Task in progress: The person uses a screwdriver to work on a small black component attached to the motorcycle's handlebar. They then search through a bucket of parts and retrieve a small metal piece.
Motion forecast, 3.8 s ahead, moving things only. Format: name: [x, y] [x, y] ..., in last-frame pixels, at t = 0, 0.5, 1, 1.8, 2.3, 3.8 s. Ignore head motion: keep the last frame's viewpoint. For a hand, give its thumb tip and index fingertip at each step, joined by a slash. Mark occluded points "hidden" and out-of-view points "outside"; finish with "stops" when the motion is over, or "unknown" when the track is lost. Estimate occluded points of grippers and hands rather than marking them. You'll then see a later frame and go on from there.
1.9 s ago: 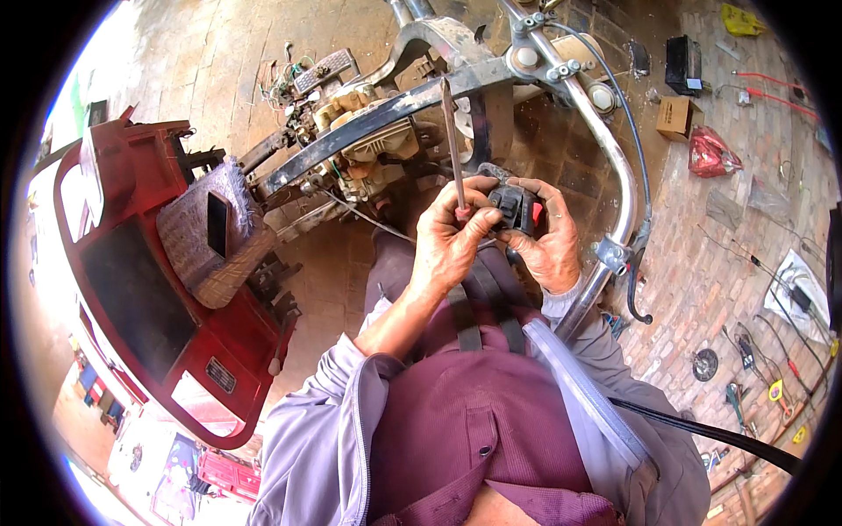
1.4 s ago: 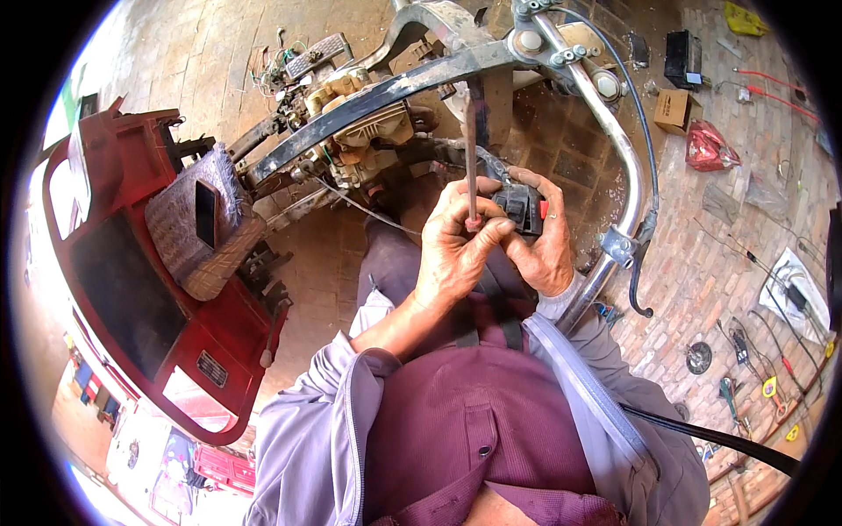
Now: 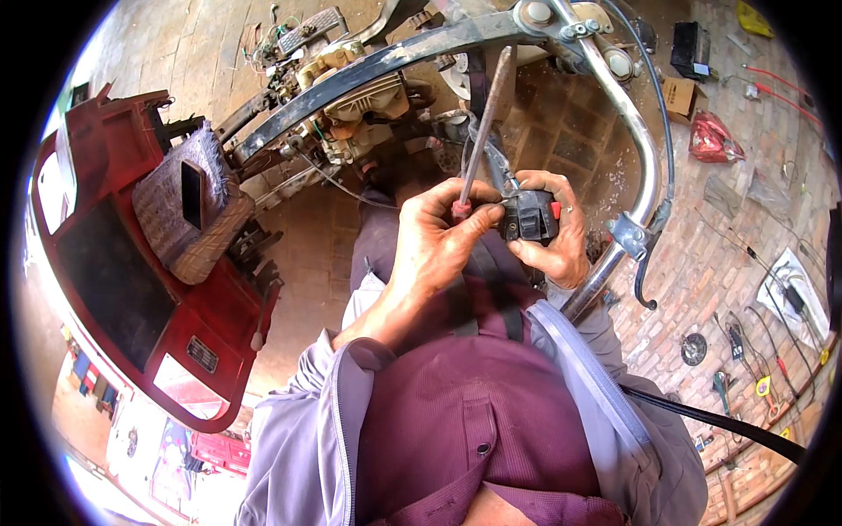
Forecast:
red-handled screwdriver: [471, 174] [467, 169] [472, 169] [469, 183] [471, 186] [430, 201]
black switch housing with red button: [529, 216] [524, 217] [520, 224] [516, 237] [517, 242] [489, 235]
left hand: [503, 210]/[496, 199] [502, 206]/[494, 200] [497, 212]/[487, 203] [494, 232]/[483, 222] [498, 232]/[486, 220] [463, 218]/[460, 214]
right hand: [515, 245]/[525, 186] [507, 246]/[517, 187] [504, 252]/[510, 193] [498, 267]/[506, 209] [500, 276]/[507, 214] [469, 285]/[484, 202]

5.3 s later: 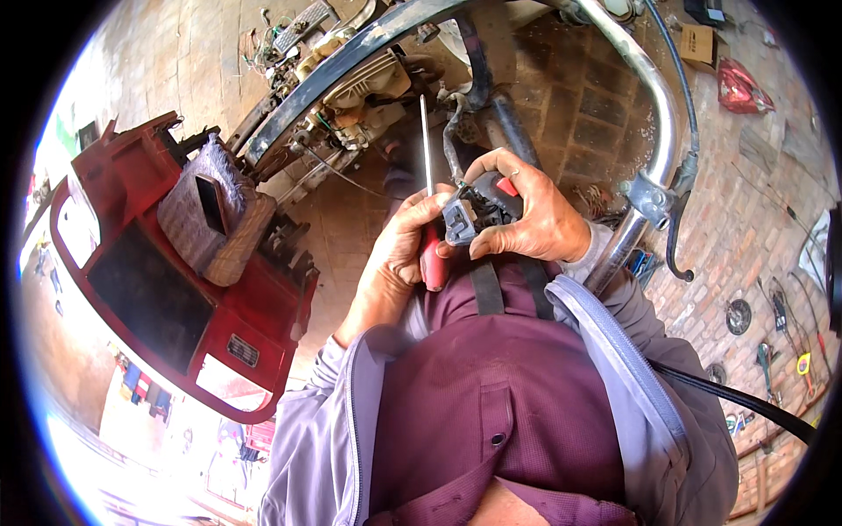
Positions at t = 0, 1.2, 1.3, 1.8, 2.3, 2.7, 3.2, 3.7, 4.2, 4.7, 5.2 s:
red-handled screwdriver: [430, 197] [440, 190] [444, 188] [505, 168] [527, 156] [528, 152] [533, 155] [545, 154] [551, 147] [560, 144] [565, 141]
black switch housing with red button: [479, 210] [501, 202] [504, 201] [561, 221] [582, 226] [585, 229] [593, 233] [595, 236] [607, 227] stops
left hand: [439, 191]/[452, 196] [461, 179]/[464, 185] [464, 178]/[469, 184] [535, 180]/[533, 189] [571, 189]/[558, 189] [573, 186]/[560, 186] [581, 217]/[560, 188] [585, 267]/[567, 205] [592, 248]/[572, 199] [594, 244]/[577, 194] [574, 231]/[568, 191]
right hand: [467, 258]/[474, 179] [540, 185]/[510, 162] [554, 189]/[520, 162] [632, 220]/[601, 180] [664, 228]/[626, 180] [640, 245]/[627, 184] [651, 253]/[629, 182] [631, 254]/[618, 190] [624, 246]/[632, 189] [554, 271]/[628, 185] [552, 244]/[628, 187]

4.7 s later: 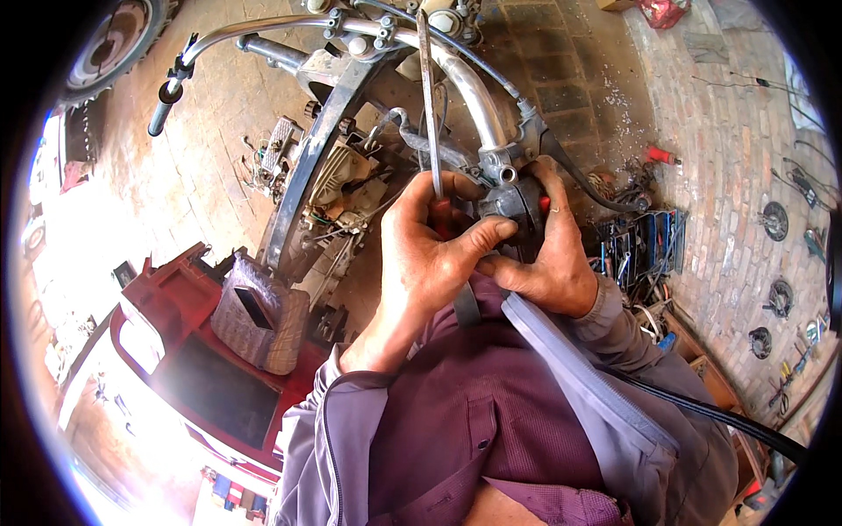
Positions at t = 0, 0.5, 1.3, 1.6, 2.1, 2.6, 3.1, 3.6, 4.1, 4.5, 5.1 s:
red-handled screwdriver: [435, 164] [450, 158] [461, 155] [462, 163] [457, 152] [461, 157] [403, 181] [433, 186] [424, 178] [427, 188] [427, 188]
black switch housing with red button: [514, 205] [517, 204] [518, 204] [521, 204] [523, 204] [517, 199] [525, 206] [533, 204] [521, 210] stops
left hand: [508, 225]/[474, 193] [497, 222]/[474, 194] [500, 226]/[476, 199] [501, 226]/[476, 203] [501, 220]/[476, 201] [504, 220]/[473, 204] [458, 207]/[443, 201] [482, 213]/[475, 206] [494, 216]/[478, 196] stops
right hand: [485, 262]/[526, 159] [473, 241]/[523, 161] [473, 233]/[530, 169] [478, 230]/[535, 171] [500, 244]/[543, 159] [484, 230]/[534, 160] [493, 226]/[534, 164] [503, 228]/[544, 163] [490, 228]/[537, 164] [490, 231]/[543, 176] [487, 229]/[539, 172]

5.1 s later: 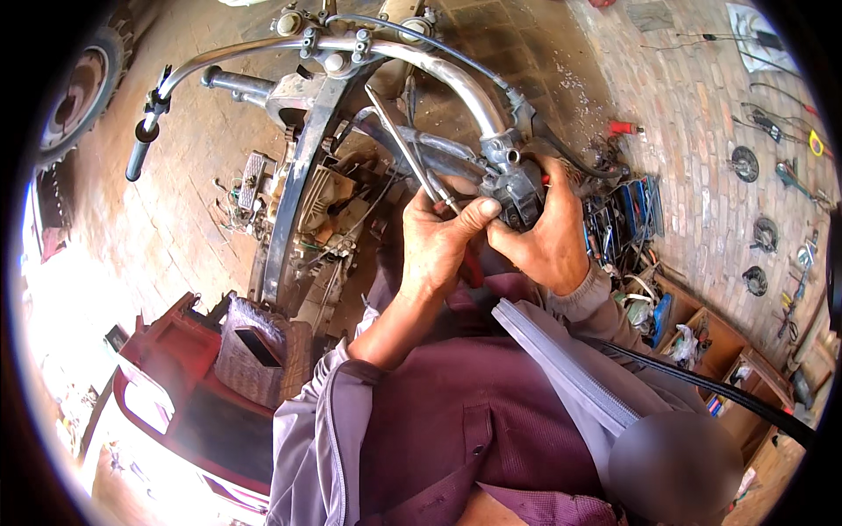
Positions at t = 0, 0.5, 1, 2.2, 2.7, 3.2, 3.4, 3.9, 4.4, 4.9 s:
black switch housing with red button: [516, 192] [515, 190] [513, 189] [493, 190] [496, 191] [496, 187] [498, 185] [501, 187] [498, 187] [506, 186]
left hand: [496, 202]/[476, 192] [489, 198]/[468, 200] [481, 196]/[463, 200] [483, 219]/[451, 201] [484, 220]/[453, 204] [498, 216]/[455, 211] [495, 215]/[454, 213] [488, 213]/[449, 215] [484, 208]/[452, 201] [432, 188]/[457, 193]
right hand: [491, 216]/[528, 156] [524, 216]/[520, 146] [542, 171]/[509, 155] [544, 168]/[504, 159] [532, 171]/[506, 161] [534, 168]/[507, 154] [530, 180]/[505, 151] [569, 173]/[502, 168] [481, 233]/[514, 158] [476, 208]/[515, 166]

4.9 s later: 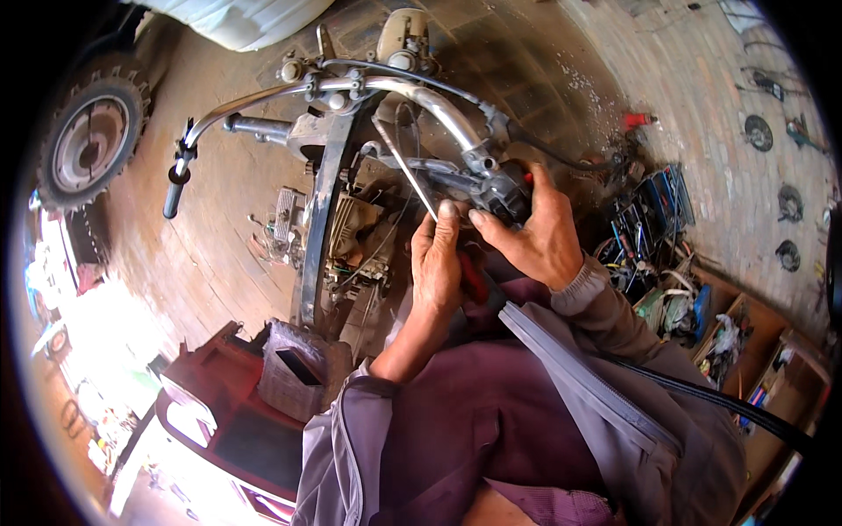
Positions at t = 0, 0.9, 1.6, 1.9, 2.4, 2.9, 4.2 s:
red-handled screwdriver: [432, 213] [417, 289] [409, 294] [401, 285] [396, 279] [400, 280] [381, 266]
black switch housing with red button: [504, 192] [514, 189] stops
left hand: [437, 204]/[463, 206] [409, 371]/[400, 302] [371, 352]/[385, 300] [367, 332]/[381, 289] [365, 324]/[378, 283] [342, 288]/[366, 278] [252, 286]/[291, 262]
right hand: [477, 217]/[511, 172] [489, 212]/[511, 174] stops

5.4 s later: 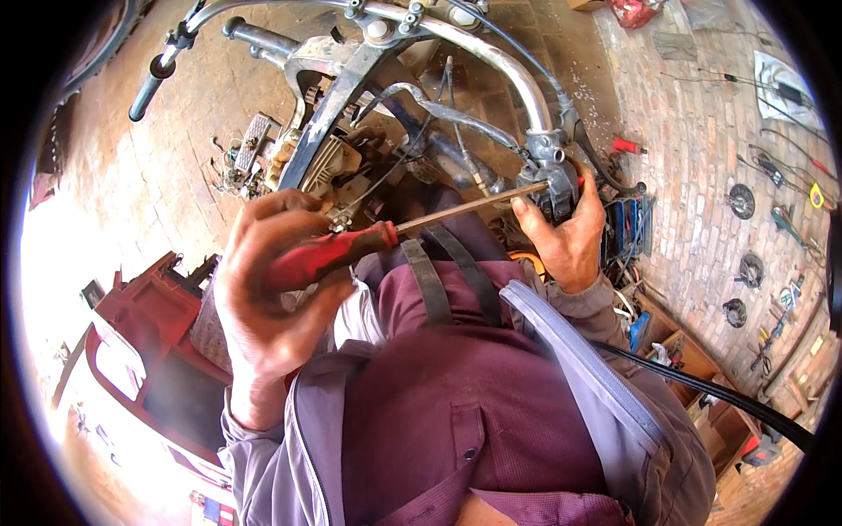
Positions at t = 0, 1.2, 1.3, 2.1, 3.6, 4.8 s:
left hand: [335, 276]/[322, 228] [303, 264]/[307, 224] [292, 243]/[313, 229] [334, 281]/[329, 256] [350, 272]/[348, 253] [347, 267]/[344, 251]

